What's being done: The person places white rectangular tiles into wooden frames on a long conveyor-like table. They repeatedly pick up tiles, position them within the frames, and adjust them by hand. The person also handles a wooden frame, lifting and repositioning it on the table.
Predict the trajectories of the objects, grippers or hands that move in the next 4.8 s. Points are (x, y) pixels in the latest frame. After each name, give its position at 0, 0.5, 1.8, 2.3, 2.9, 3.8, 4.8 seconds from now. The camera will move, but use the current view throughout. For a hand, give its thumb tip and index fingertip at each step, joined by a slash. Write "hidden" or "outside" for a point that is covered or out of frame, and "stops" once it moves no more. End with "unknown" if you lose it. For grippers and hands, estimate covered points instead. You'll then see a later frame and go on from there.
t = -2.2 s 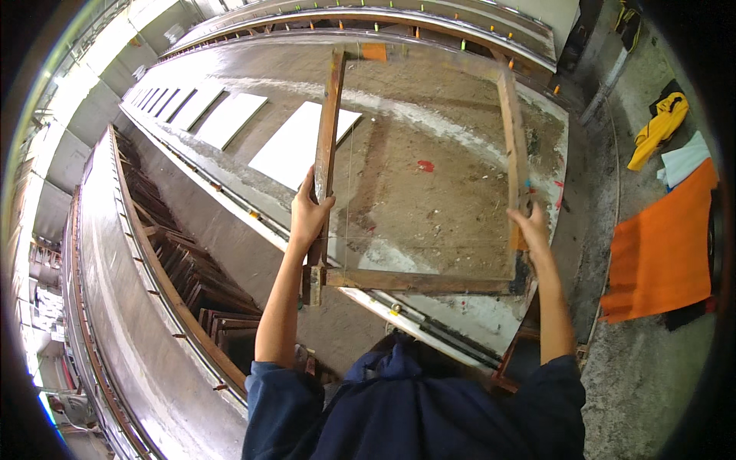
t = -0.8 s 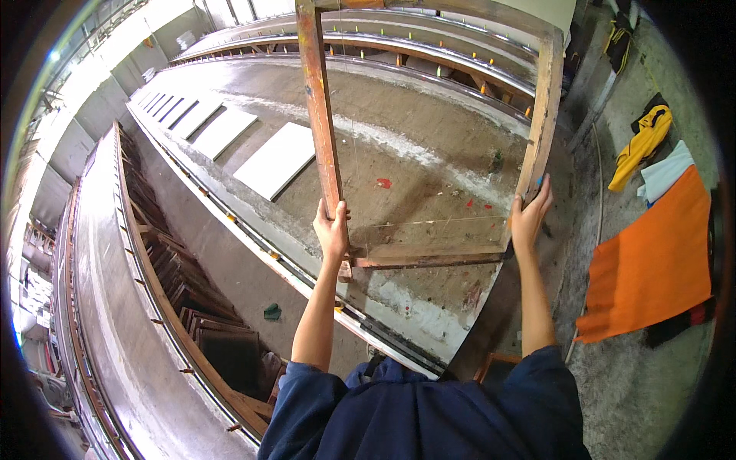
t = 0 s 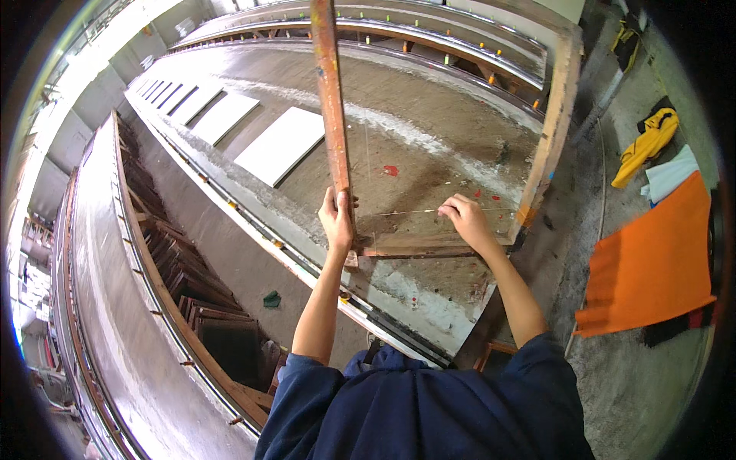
wooden frame with orange tape: (446, 132) (453, 129) (479, 115) (490, 119) (484, 121) (483, 122) (478, 125)
left hand: (339, 191)/(345, 187) (332, 195)/(346, 195) (345, 131)/(334, 110) (351, 134)/(334, 106) (347, 132)/(329, 102) (345, 131)/(330, 102) (343, 127)/(331, 100)
right hand: (441, 208)/(444, 211) (376, 222)/(380, 214) (380, 21)/(383, 16) outside outside outside outside

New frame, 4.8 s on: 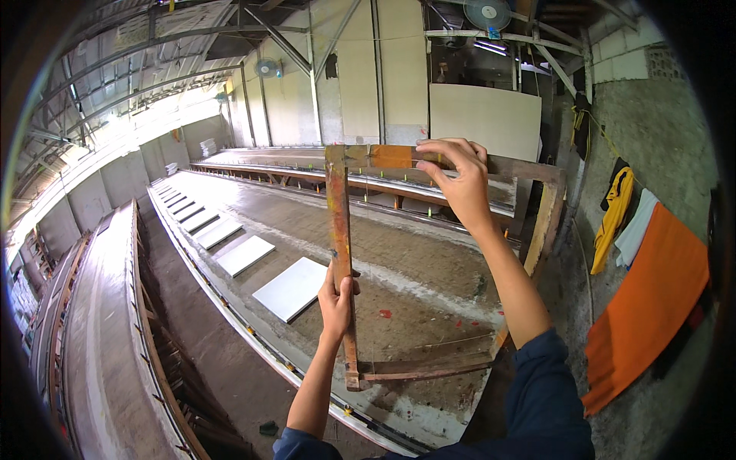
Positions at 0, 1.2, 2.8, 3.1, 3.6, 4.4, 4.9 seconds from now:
wooden frame with orange tape: (437, 267) (442, 264) (442, 262) (442, 264) (442, 264) (426, 263) (407, 303)
left hand: (348, 276)/(340, 257) (349, 275)/(340, 256) (351, 276)/(338, 256) (351, 275)/(340, 254) (351, 278)/(338, 257) (352, 314)/(336, 294) (337, 300)/(331, 282)
right hand: (418, 169)/(423, 150) (403, 159)/(425, 132) (379, 152)/(380, 131) (373, 148)/(381, 131) (375, 151)/(385, 128) (498, 296)/(517, 291) (486, 308)/(491, 306)

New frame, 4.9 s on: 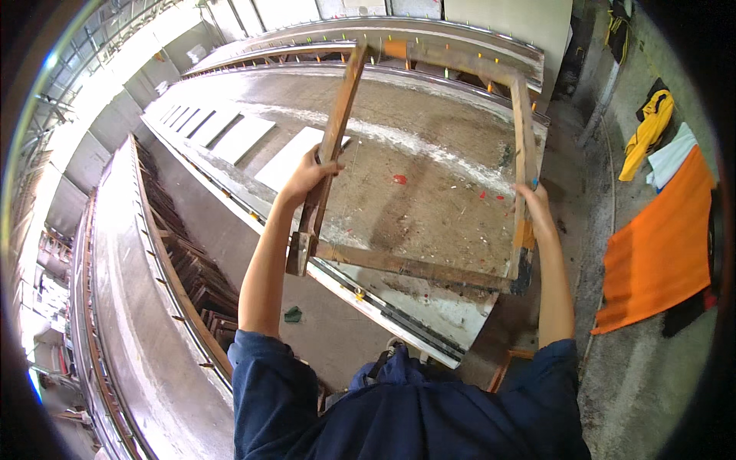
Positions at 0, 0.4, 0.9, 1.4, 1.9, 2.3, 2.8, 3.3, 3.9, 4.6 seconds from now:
wooden frame with orange tape: (423, 168) (402, 185) (403, 204) (410, 209) (415, 219) (417, 216) (412, 210) (414, 199) stops
left hand: (341, 167)/(334, 148) (325, 183)/(325, 160) (339, 196)/(340, 170) (343, 200)/(345, 171) (346, 204)/(350, 174) (344, 206)/(347, 174) (339, 207)/(340, 180) (271, 232)/(271, 216) (242, 203)/(239, 189) (221, 168)/(219, 158)
right hand: (515, 183)/(519, 182) (480, 210)/(488, 210) (473, 241)/(495, 239) (474, 248)/(497, 229) (470, 270)/(495, 243) (471, 275)/(494, 248) (467, 263)/(490, 242) (301, 238)/(306, 220) (247, 205)/(249, 186) (238, 180)/(240, 166)

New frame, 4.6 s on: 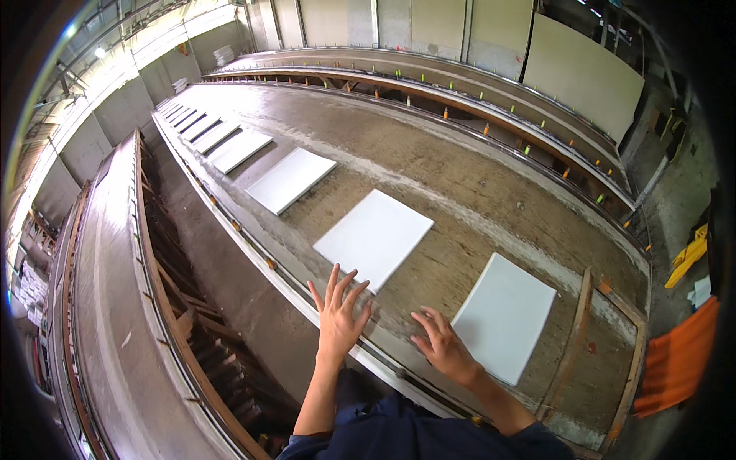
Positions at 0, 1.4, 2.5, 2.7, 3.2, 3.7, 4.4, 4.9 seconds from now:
left hand: (368, 306)/(365, 286) (247, 219)/(250, 205) (220, 189)/(230, 175) (217, 180)/(225, 166) (202, 165)/(210, 155) (189, 158)/(195, 151) (185, 146)/(189, 139) (176, 141)/(180, 133)
right hand: (413, 340)/(415, 315) (255, 229)/(265, 211) (225, 187)/(235, 175) (223, 182)/(230, 173) (205, 166)/(212, 160) (190, 157)/(194, 152) (185, 148)/(189, 144) (176, 142)/(182, 134)

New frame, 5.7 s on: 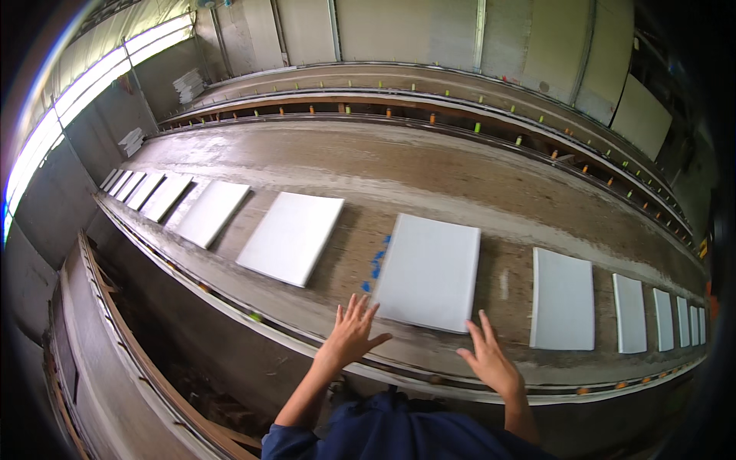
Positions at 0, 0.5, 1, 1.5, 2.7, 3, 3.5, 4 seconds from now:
left hand: (390, 338)/(376, 304) (293, 312)/(280, 260) (262, 291)/(255, 250) (205, 266)/(208, 248) (151, 233)/(154, 224) (139, 234)/(141, 228) (127, 215)/(128, 210) (117, 211)/(119, 206)
right hand: (456, 351)/(467, 321) (315, 304)/(335, 259) (300, 306)/(314, 272) (221, 273)/(231, 262) (158, 238)/(163, 231) (143, 232)/(144, 225) (133, 222)/(136, 217) (121, 212)/(124, 207)

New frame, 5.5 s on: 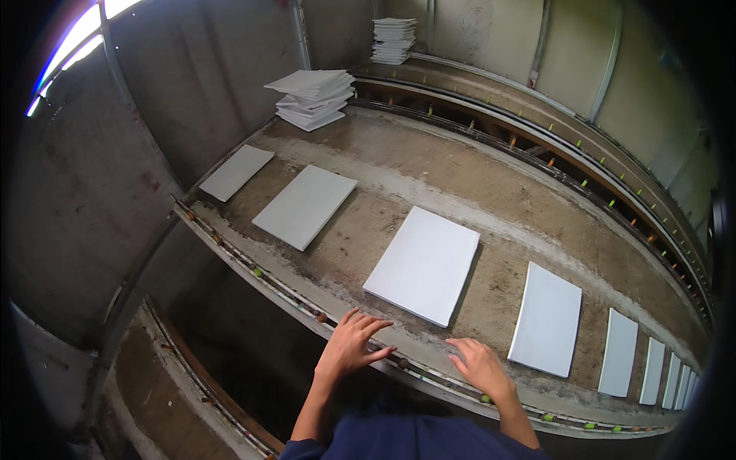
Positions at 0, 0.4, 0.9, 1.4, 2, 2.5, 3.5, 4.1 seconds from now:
left hand: (393, 347)/(390, 323) (354, 321)/(349, 294) (265, 266)/(266, 244) (245, 231)/(251, 218) (238, 122)/(250, 122) (274, 94)/(284, 106) (287, 86)/(302, 90) (299, 87)/(307, 96)
right hand: (451, 360)/(451, 344) (399, 347)/(398, 330) (287, 270)/(294, 260) (281, 237)/(286, 229) (288, 128)/(300, 129) (331, 83)/(354, 95) (304, 84)/(332, 90) (316, 84)/(342, 98)

